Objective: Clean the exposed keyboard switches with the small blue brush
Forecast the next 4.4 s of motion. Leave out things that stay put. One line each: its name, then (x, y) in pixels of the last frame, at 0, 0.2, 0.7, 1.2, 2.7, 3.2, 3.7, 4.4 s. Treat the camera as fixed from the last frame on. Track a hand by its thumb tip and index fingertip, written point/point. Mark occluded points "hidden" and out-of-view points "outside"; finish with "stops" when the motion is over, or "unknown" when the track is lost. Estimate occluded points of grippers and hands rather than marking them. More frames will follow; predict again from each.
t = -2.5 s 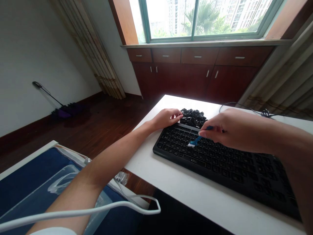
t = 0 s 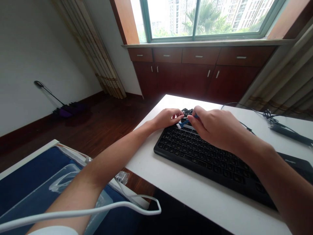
small blue brush with white bristles: (184, 123) (187, 131) (193, 131) (184, 128) hidden (239, 157) (226, 157) (206, 158)
right hand: (192, 118)/(196, 121) (193, 122)/(198, 125) (197, 120)/(202, 124) (193, 119)/(200, 125) unknown

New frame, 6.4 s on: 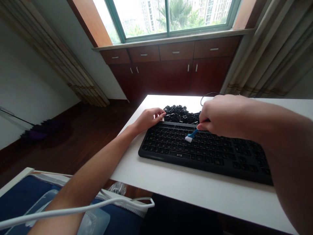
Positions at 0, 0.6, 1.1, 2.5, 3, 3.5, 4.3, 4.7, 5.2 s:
small blue brush with white bristles: (193, 134) (186, 143) (183, 135) (170, 136) stops
right hand: (200, 130)/(210, 128) (192, 134)/(206, 135) (191, 128)/(201, 128) (177, 127)/(182, 132) (176, 131)/(182, 137) (178, 132)/(183, 137) stops

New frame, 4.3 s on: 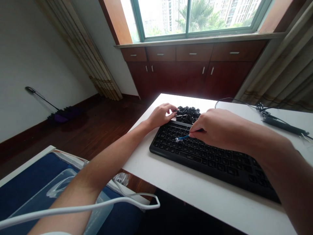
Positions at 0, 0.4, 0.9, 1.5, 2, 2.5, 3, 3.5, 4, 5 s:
right hand: (193, 132)/(196, 138) (194, 132)/(197, 138) (194, 132)/(197, 138) (194, 133)/(201, 139) (194, 133)/(203, 139) (194, 132)/(203, 139) (194, 133)/(203, 139) (193, 132)/(203, 139) (194, 133)/(204, 139) (194, 133)/(202, 139)

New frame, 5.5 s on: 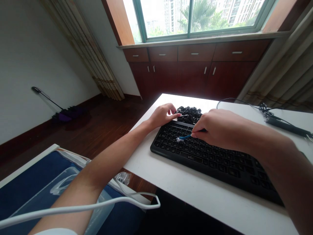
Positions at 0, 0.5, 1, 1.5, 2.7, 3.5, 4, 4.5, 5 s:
small blue brush with white bristles: (185, 138) (184, 137) (174, 131) (182, 142) (182, 139) (186, 140) (176, 132) (171, 145) (171, 144)
right hand: (195, 132)/(203, 139) (194, 131)/(199, 137) (184, 126)/(184, 132) (194, 138)/(192, 140) (192, 136)/(190, 140) (195, 134)/(194, 139) (185, 126)/(183, 128) (183, 141)/(179, 145) (182, 138)/(180, 143)

